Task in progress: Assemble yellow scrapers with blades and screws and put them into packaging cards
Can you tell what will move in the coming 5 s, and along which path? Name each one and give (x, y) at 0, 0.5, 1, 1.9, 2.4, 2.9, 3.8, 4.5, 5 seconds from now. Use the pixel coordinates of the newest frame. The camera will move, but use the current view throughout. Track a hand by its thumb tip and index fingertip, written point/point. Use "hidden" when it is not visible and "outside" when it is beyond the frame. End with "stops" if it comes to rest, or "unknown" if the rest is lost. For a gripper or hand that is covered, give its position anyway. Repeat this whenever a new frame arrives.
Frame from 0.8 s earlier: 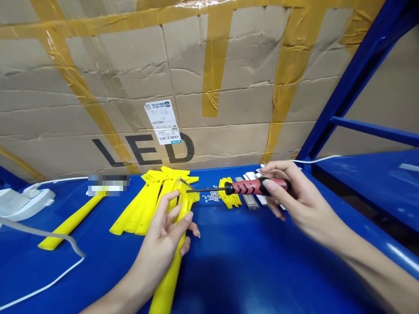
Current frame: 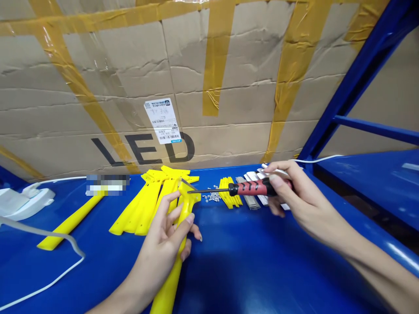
red and black screwdriver: (246, 188) (251, 190) (268, 189) (238, 226) (245, 226) stops
yellow scraper with blade: (175, 253) (177, 256) (172, 243) (173, 239) (213, 215) (212, 215) (228, 205) (198, 180) (194, 180)
black and white packaging card: hidden hidden hidden (285, 177) (287, 173) (281, 178) (293, 154) (246, 190) (214, 200)
left hand: (199, 210)/(185, 195) (201, 213)/(188, 198) (192, 200)/(175, 187) (199, 197)/(182, 177) (229, 182)/(225, 172) (225, 179)/(231, 180) (219, 177)/(224, 178) (198, 170)/(192, 167) (190, 164)/(179, 145)
right hand: (269, 179)/(263, 174) (260, 183)/(258, 183) (259, 181)/(257, 176) (248, 236)/(229, 222) (277, 174)/(279, 164) (283, 168)/(279, 175) (297, 166)/(297, 159) (245, 199)/(258, 195) (215, 214)/(212, 187)

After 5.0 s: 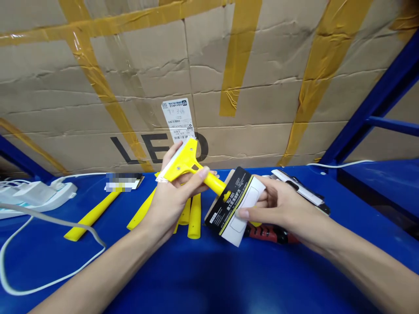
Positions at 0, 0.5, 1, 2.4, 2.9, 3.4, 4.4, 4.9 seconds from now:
yellow scraper with blade: (213, 183) (248, 222) (206, 188) (117, 205) (119, 206) (109, 199) (100, 211) (100, 211)
black and white packaging card: (236, 206) (230, 185) (231, 145) (146, 180) (146, 183) (136, 182) (129, 181) (129, 181)
yellow scraper handle: hidden hidden hidden hidden hidden (177, 209) (174, 205) (186, 201)
yellow scraper handle: hidden hidden hidden (151, 205) (151, 205) (151, 205) (140, 188) (145, 185)
left hand: (211, 166)/(197, 146) (199, 159)/(211, 160) (216, 171)/(223, 173) (110, 213)/(111, 199) (116, 208)/(115, 202) (110, 194)/(106, 189) (137, 194)/(145, 191) (142, 192)/(150, 191)
right hand: (236, 220)/(230, 190) (228, 187)/(225, 172) (229, 145)/(231, 133) (133, 176)/(137, 170) (124, 186)/(127, 179) (119, 178)/(122, 177) (161, 182)/(157, 181) (203, 199)/(189, 199)

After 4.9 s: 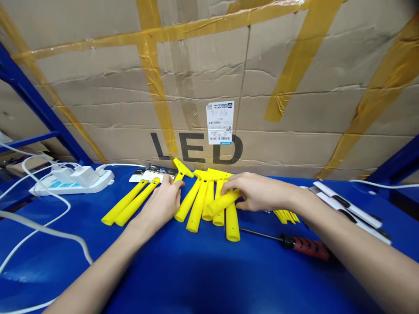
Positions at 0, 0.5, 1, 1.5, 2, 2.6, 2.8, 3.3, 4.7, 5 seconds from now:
yellow scraper handle: (224, 201) (224, 194) (231, 190) (241, 190) (239, 196) (241, 198) (240, 198) (234, 207) (244, 187) (241, 185)
yellow scraper handle: (178, 181) (183, 193) hidden hidden hidden hidden hidden hidden hidden hidden
steel scraper blade: hidden hidden hidden hidden hidden (305, 206) (299, 195) (270, 183) (280, 189) (276, 186)
left hand: (179, 187)/(183, 186) (194, 183)/(194, 186) (235, 165)/(241, 171) (273, 189)/(260, 189) (277, 197)/(266, 196) (278, 196)/(269, 198) (278, 197)/(267, 198) (280, 188)/(269, 189) (261, 197)/(257, 188) (259, 195)/(254, 185)
right hand: (243, 202)/(226, 200) (235, 188)/(217, 189) (260, 200)/(235, 199) (306, 204)/(290, 197) (319, 207)/(299, 198) (319, 201)/(303, 196) (310, 192)/(297, 183) (278, 185)/(268, 173) (277, 195)/(276, 184) (272, 192)/(266, 180)

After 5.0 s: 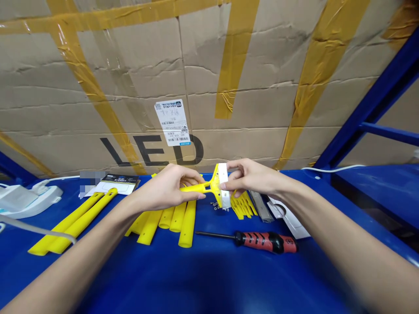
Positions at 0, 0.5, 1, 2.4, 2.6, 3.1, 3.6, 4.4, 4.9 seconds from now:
yellow scraper handle: (190, 189) (189, 190) (191, 193) (189, 192) (189, 191) (189, 191) (189, 188) (190, 190) (181, 188)
steel scraper blade: (224, 186) (223, 187) (226, 190) (220, 187) (228, 188) (226, 188) (225, 186) (226, 185) (209, 187)
yellow plastic clamp plate: hidden hidden (251, 202) (223, 187) (221, 188) (219, 188) (218, 185) (219, 184) (204, 186)
left hand: (206, 197)/(206, 186) (206, 198)/(206, 187) (208, 201)/(208, 189) (206, 199)/(204, 188) (208, 200)/(208, 191) (205, 198)/(205, 186) (203, 195)/(209, 181) (204, 192)/(216, 187) (190, 193)/(201, 187)
right hand: (216, 193)/(218, 180) (254, 198)/(246, 190) (256, 199)/(247, 197) (219, 191)/(232, 178) (217, 191)/(223, 182) (217, 171)/(218, 177) (217, 193)/(218, 186) (215, 191)/(222, 186) (231, 207)/(228, 205)

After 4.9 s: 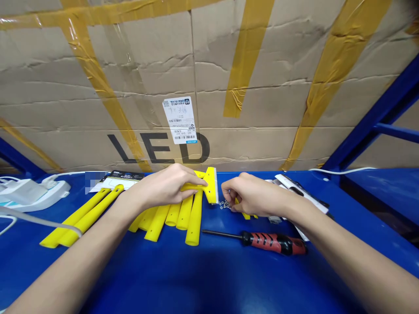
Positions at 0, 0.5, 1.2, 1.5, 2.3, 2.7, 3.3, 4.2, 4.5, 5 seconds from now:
steel scraper blade: (216, 186) (214, 185) (214, 191) (223, 199) (221, 193) (222, 193) (222, 191) (209, 193) (207, 192) (211, 193)
yellow plastic clamp plate: (210, 185) (208, 185) (208, 191) (215, 197) (214, 190) (215, 191) (215, 189) (203, 191) (201, 191) (205, 191)
small silver screw: hidden hidden (225, 198) (216, 182) (212, 179) (213, 178) (213, 178) (200, 179) (197, 178) (202, 180)
small silver screw: hidden hidden hidden hidden hidden hidden hidden hidden (220, 208) (212, 194)
left hand: (197, 191)/(208, 186) (195, 189)/(205, 186) (195, 194)/(206, 193) (201, 198)/(214, 197) (201, 194)/(211, 191) (201, 195)/(212, 190) (201, 193)/(212, 188) (188, 195)/(202, 192) (186, 195)/(201, 193) (191, 194)/(205, 191)
right hand: (238, 207)/(235, 205) (239, 204)/(233, 207) (234, 200)/(232, 197) (224, 183)/(226, 185) (224, 182)/(217, 183) (225, 183)/(217, 185) (229, 184)/(217, 183) (228, 204)/(227, 206) (227, 206)/(225, 210) (218, 193)/(224, 193)

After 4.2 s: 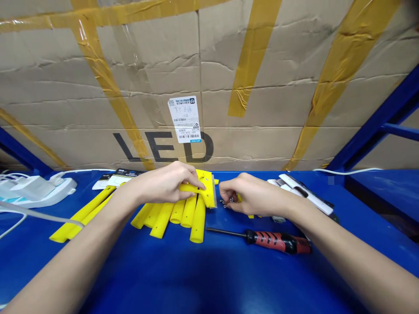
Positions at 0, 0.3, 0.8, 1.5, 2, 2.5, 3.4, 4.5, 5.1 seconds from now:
yellow scraper handle: (188, 188) (186, 188) (189, 188) (189, 184) (189, 184) (196, 188) (179, 202) (183, 214) (182, 213)
steel scraper blade: (214, 191) (212, 191) (215, 191) (217, 182) (216, 181) (231, 187) (214, 159) (219, 170) (219, 167)
yellow plastic clamp plate: (208, 189) (206, 189) (210, 189) (212, 184) (211, 183) (223, 186) (211, 167) (216, 179) (216, 176)
small silver screw: (204, 177) (202, 177) (207, 178) (209, 174) (208, 173) (221, 175) hidden hidden hidden
small silver screw: hidden (225, 206) (217, 193) (211, 187) (212, 187) (223, 194) hidden hidden hidden
tiny silver nut: hidden hidden hidden hidden hidden hidden (242, 207) (227, 187) (227, 186)
left hand: (193, 192)/(206, 190) (191, 193)/(205, 191) (196, 192)/(209, 190) (199, 189)/(211, 184) (199, 189)/(209, 185) (206, 192)/(220, 188) (203, 178)/(202, 167) (209, 188)/(208, 180) (210, 187)/(207, 179)
right hand: (233, 203)/(231, 204) (231, 204)/(229, 208) (223, 191)/(229, 192) (227, 195)/(228, 198) (233, 208)/(222, 202) (221, 186)/(226, 187) (248, 204)/(245, 205) (234, 188)/(243, 187) (236, 187)/(238, 191)

